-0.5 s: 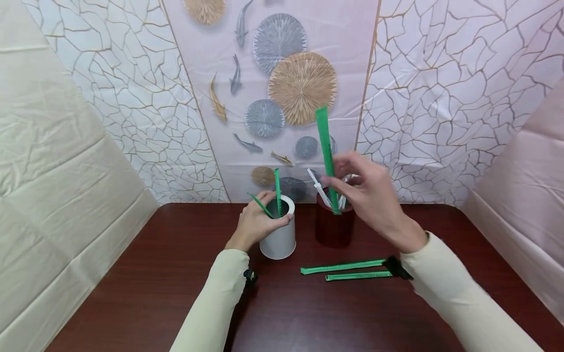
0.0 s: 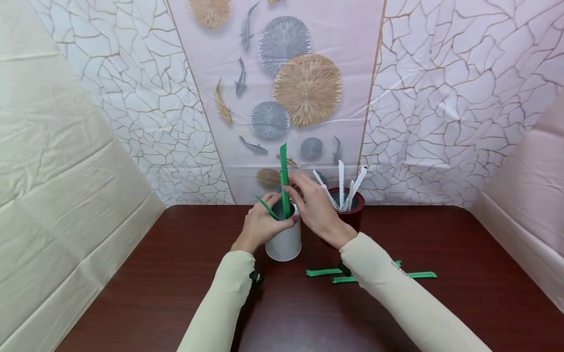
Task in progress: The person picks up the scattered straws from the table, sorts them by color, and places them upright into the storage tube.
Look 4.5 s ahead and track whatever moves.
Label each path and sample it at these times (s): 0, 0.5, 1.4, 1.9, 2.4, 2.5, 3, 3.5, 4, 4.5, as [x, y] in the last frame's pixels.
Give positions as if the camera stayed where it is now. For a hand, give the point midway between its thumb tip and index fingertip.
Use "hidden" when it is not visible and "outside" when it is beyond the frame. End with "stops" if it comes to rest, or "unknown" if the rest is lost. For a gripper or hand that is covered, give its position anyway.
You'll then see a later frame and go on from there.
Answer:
green wrapped straw: [285, 182] [278, 209] [271, 205] [271, 205] [271, 205] [271, 205] [271, 205] [271, 205] [271, 205] hidden
green wrapped straw: [335, 271] [335, 271] [335, 271] [344, 269] [331, 227] [330, 214] [307, 159] [280, 184] [279, 200] hidden
right hand: [288, 185] [285, 196] [363, 236] [359, 269] [354, 236] [351, 223] [309, 173] [289, 195] [303, 202] [371, 250]

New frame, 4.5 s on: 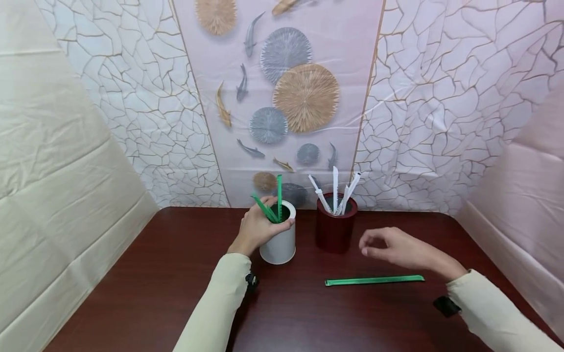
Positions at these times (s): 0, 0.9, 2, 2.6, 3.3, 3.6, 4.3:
green wrapped straw: [375, 281] [355, 279] [287, 192] [277, 211] hidden hidden hidden
dark red tube with white straws: [336, 225] [336, 225] [336, 225] [336, 225] [336, 225] [339, 220] [351, 226]
right hand: [364, 252] [361, 278] [290, 189] [290, 209] [351, 191] [337, 199] [344, 207]

